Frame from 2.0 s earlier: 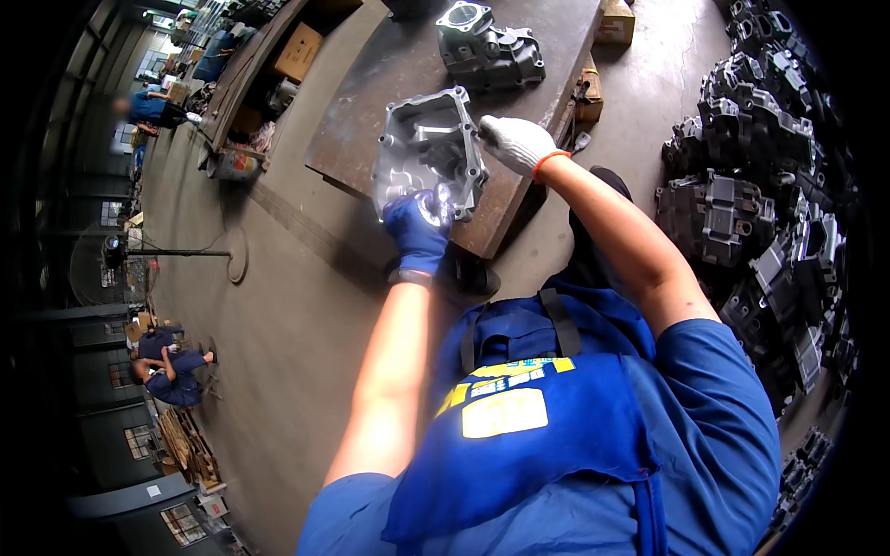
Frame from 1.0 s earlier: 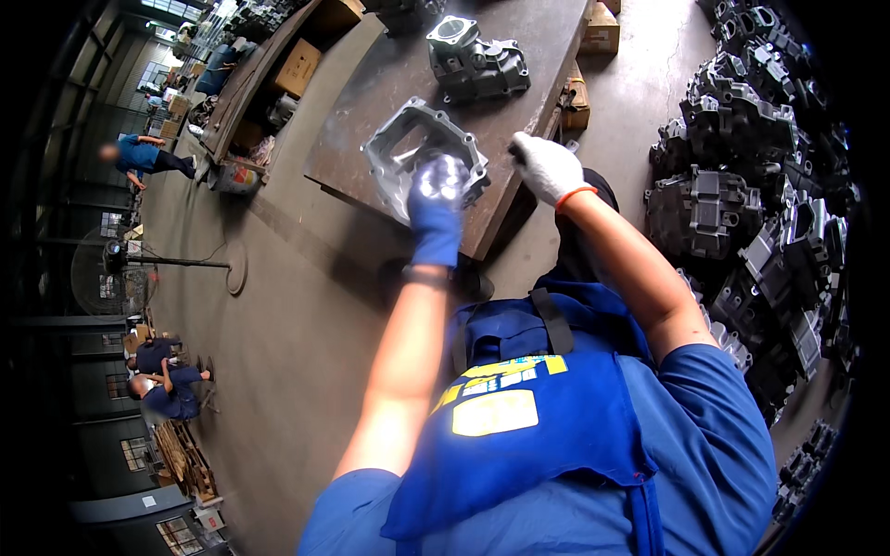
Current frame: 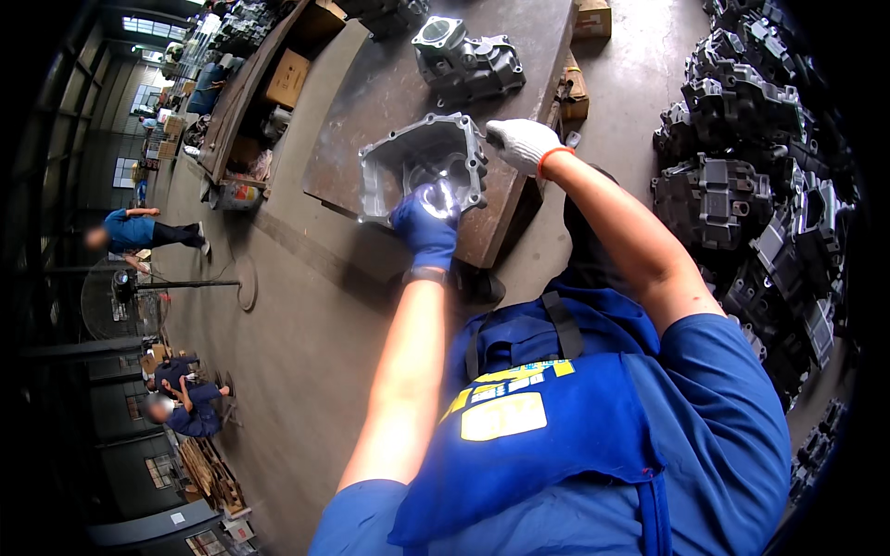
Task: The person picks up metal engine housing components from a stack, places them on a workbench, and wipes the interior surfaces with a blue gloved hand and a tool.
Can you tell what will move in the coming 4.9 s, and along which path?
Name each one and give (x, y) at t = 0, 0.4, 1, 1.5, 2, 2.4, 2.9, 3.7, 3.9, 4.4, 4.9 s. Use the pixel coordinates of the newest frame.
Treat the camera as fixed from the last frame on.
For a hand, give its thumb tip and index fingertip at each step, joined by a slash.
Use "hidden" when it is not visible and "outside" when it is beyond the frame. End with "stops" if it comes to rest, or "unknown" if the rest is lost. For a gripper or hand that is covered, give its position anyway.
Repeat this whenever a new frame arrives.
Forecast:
silver metal engine housing: (421, 167) (420, 165) (421, 166) (420, 167) (420, 166) (415, 165) (410, 162) (409, 164) (409, 164) (413, 165) (440, 181)
small blue-handled scraper tool: (491, 138) (482, 139) (485, 135) (480, 137) (484, 180) (516, 148) (466, 107) (462, 186) (459, 195) (464, 226) (564, 201)
left hand: (444, 179)/(438, 201) (442, 179)/(437, 201) (445, 181)/(441, 198) (443, 179)/(438, 201) (442, 174)/(438, 192) (420, 194)/(420, 193) (448, 189)/(448, 207) (442, 186)/(442, 201) (440, 188)/(443, 201) (450, 193)/(441, 204) (382, 183)/(380, 172)
right hand: (497, 140)/(492, 137) (491, 141)/(490, 138) (492, 136)/(494, 137) (487, 140)/(488, 139) (495, 188)/(497, 181) (513, 163)/(519, 149) (474, 108)/(474, 105) (470, 184)/(475, 182) (468, 197)/(473, 194) (477, 233)/(473, 225) (552, 220)/(558, 191)

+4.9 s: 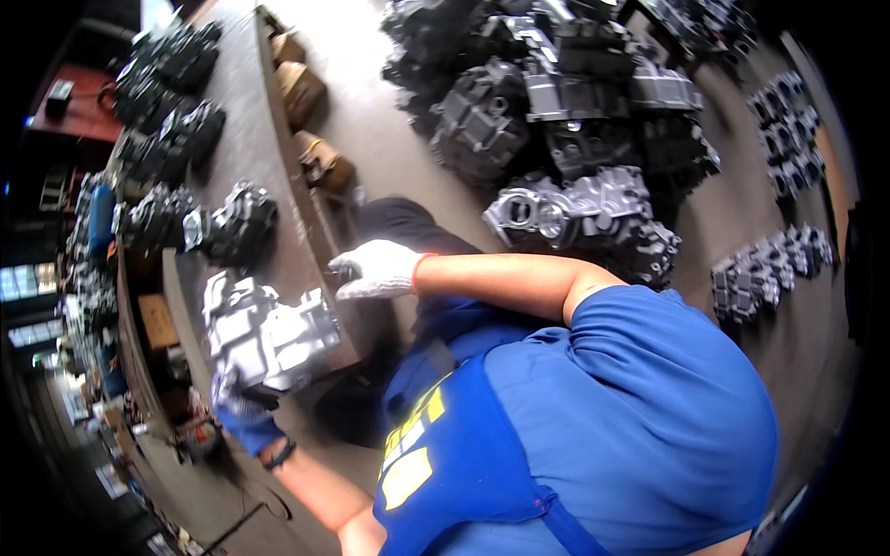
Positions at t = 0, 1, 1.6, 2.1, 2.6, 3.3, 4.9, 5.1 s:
silver metal engine housing: (271, 334) (743, 214) (689, 307) hidden hidden hidden hidden hidden
silver metal engine housing: (234, 225) (234, 225) (234, 225) (234, 225) (234, 225) (243, 220) (265, 319) (263, 317)
small blue-handled scraper tool: (343, 272) hidden hidden hidden hidden hidden (276, 249) (261, 253)
left hand: (238, 369)/(232, 362) (284, 262)/(301, 247) (236, 284)/(250, 273) (249, 337)/(263, 325) (275, 359)/(283, 345) (287, 330)/(295, 314) (301, 324)/(296, 327) (297, 329)/(293, 327)
right hand: (343, 296)/(337, 268) (750, 199)/(762, 188) (708, 304)/(714, 307) (693, 272)/(696, 269) (700, 97)/(702, 82) (215, 211)/(194, 207) (281, 257)/(277, 245) (265, 253)/(265, 246)

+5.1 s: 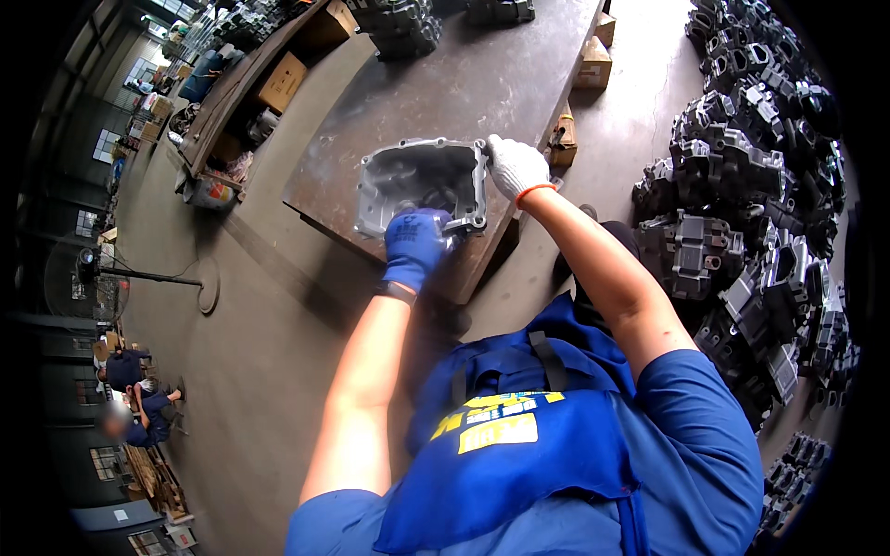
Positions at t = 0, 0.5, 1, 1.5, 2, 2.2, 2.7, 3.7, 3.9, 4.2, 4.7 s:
small blue-handled scraper tool: (488, 150) (488, 159) (489, 181) (495, 198) (493, 161) (488, 158) (479, 191) (525, 186) (537, 187) (509, 156) (503, 156)
left hand: (450, 233)/(448, 227) (452, 236)/(447, 229) (453, 232)/(448, 224) (477, 208)/(462, 195) (431, 221)/(425, 246) (437, 220)/(431, 242) (437, 217)/(435, 231) (469, 215)/(462, 210) (437, 200)/(433, 193) (453, 206)/(445, 212) (453, 203)/(440, 216)
right hand: (492, 154)/(496, 149) (490, 164)/(497, 162) (493, 193)/(496, 185) (499, 217)/(502, 204) (498, 166)/(504, 164) (495, 161)/(501, 163) (488, 198)/(492, 195) (530, 194)/(521, 185) (539, 194)/(536, 182) (509, 165)/(511, 153) (508, 161)/(502, 156)

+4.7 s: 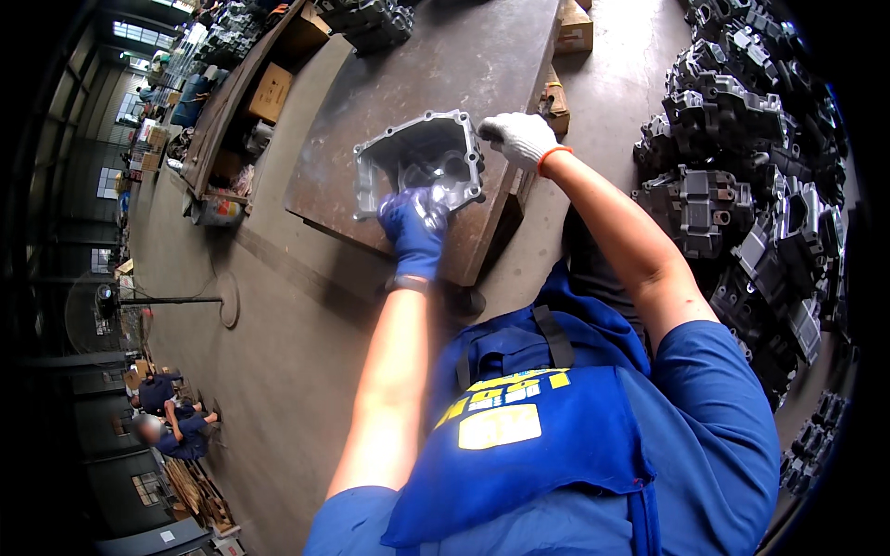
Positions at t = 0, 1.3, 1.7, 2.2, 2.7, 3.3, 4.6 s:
silver metal engine housing: (419, 165) (416, 167) (411, 167) (413, 170) (414, 169) (411, 169) (706, 258)
small blue-handled scraper tool: (485, 133) (484, 149) (513, 144) (474, 119) (474, 119) (460, 189) hidden
left hand: (439, 188)/(430, 203) (439, 186)/(431, 202) (428, 159)/(433, 170) (406, 193)/(410, 213) (412, 185)/(416, 205) (411, 182)/(413, 199) (587, 184)/(603, 153)
right hand: (490, 137)/(484, 134) (496, 156)/(490, 152) (523, 152)/(512, 146) (483, 121)/(482, 120) (484, 121)/(485, 122) (467, 192)/(475, 188) (740, 343)/(751, 303)

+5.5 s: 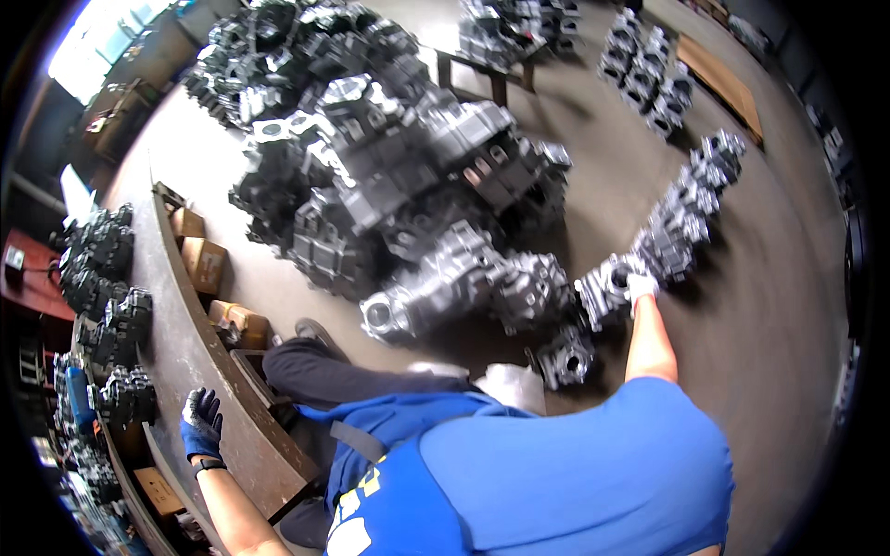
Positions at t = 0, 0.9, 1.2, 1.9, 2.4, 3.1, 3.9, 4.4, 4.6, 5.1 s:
silver metal engine housing: (111, 398) (111, 398) (111, 398) (111, 398) (111, 398) (116, 396) (134, 401) (128, 430) (147, 459) (179, 460)
silver metal engine housing: (138, 395) (138, 395) (138, 395) (138, 395) (138, 395) (140, 401) (186, 414) (176, 420) stops
small blue-handled scraper tool: hidden hidden hidden hidden (167, 379) (151, 393) (210, 403) hidden hidden hidden
left hand: (189, 392)/(202, 386) (256, 466)/(262, 457) (256, 481)/(260, 471) (243, 451)/(232, 454) (243, 451)/(233, 454) (244, 451)/(234, 452) (147, 417)/(119, 428) (148, 456)/(128, 455) (181, 491)/(170, 495) (221, 503)/(222, 493)
right hand: (629, 275)/(631, 275) (338, 196)/(328, 183) (227, 372)/(217, 358) (169, 390)/(178, 379) (157, 391)/(157, 387) (135, 377)/(135, 380) (189, 392)/(188, 395) (164, 408)/(163, 405) (143, 430)/(144, 429) (197, 489)/(206, 482)

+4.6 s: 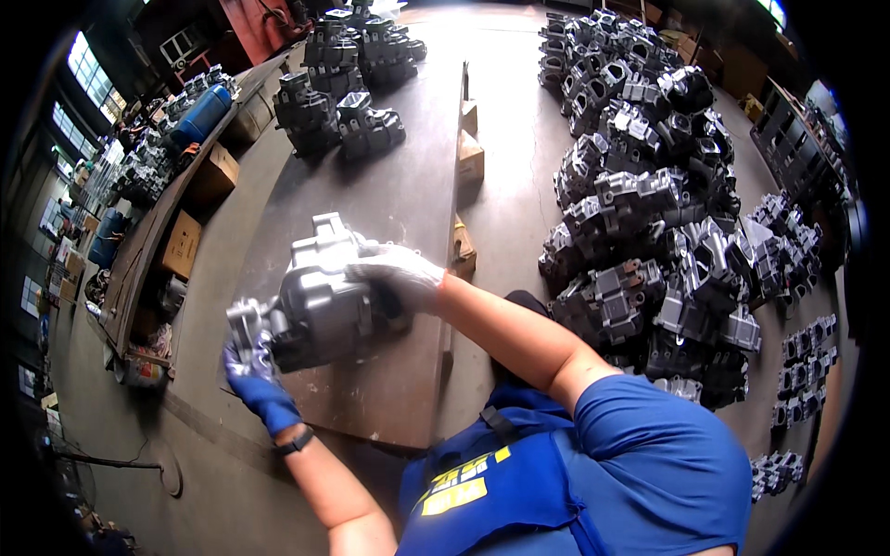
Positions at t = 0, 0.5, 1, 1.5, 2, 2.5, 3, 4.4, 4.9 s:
silver metal engine housing: (317, 306) (386, 362) (347, 365) (359, 396) (352, 382) (350, 380) (350, 380) (356, 378) (352, 395)
small blue-handled scraper tool: hidden hidden (506, 346) (469, 338) (420, 350) (409, 360) (408, 383) (467, 398) (444, 370)
left hand: (265, 336)/(241, 322) (309, 393)/(310, 375) (303, 389)/(285, 386) (381, 420)/(355, 381) (361, 408)/(357, 401) (356, 405)/(354, 395) (366, 406)/(355, 394) (372, 435)/(350, 421) (402, 439)/(367, 429)
right hand: (348, 269)/(336, 262) (320, 374)/(331, 369) (492, 354)/(495, 334) (471, 347)/(474, 341) (422, 359)/(425, 347) (415, 364)/(422, 360) (410, 388)/(420, 381) (473, 404)/(468, 404) (448, 377)/(445, 371)

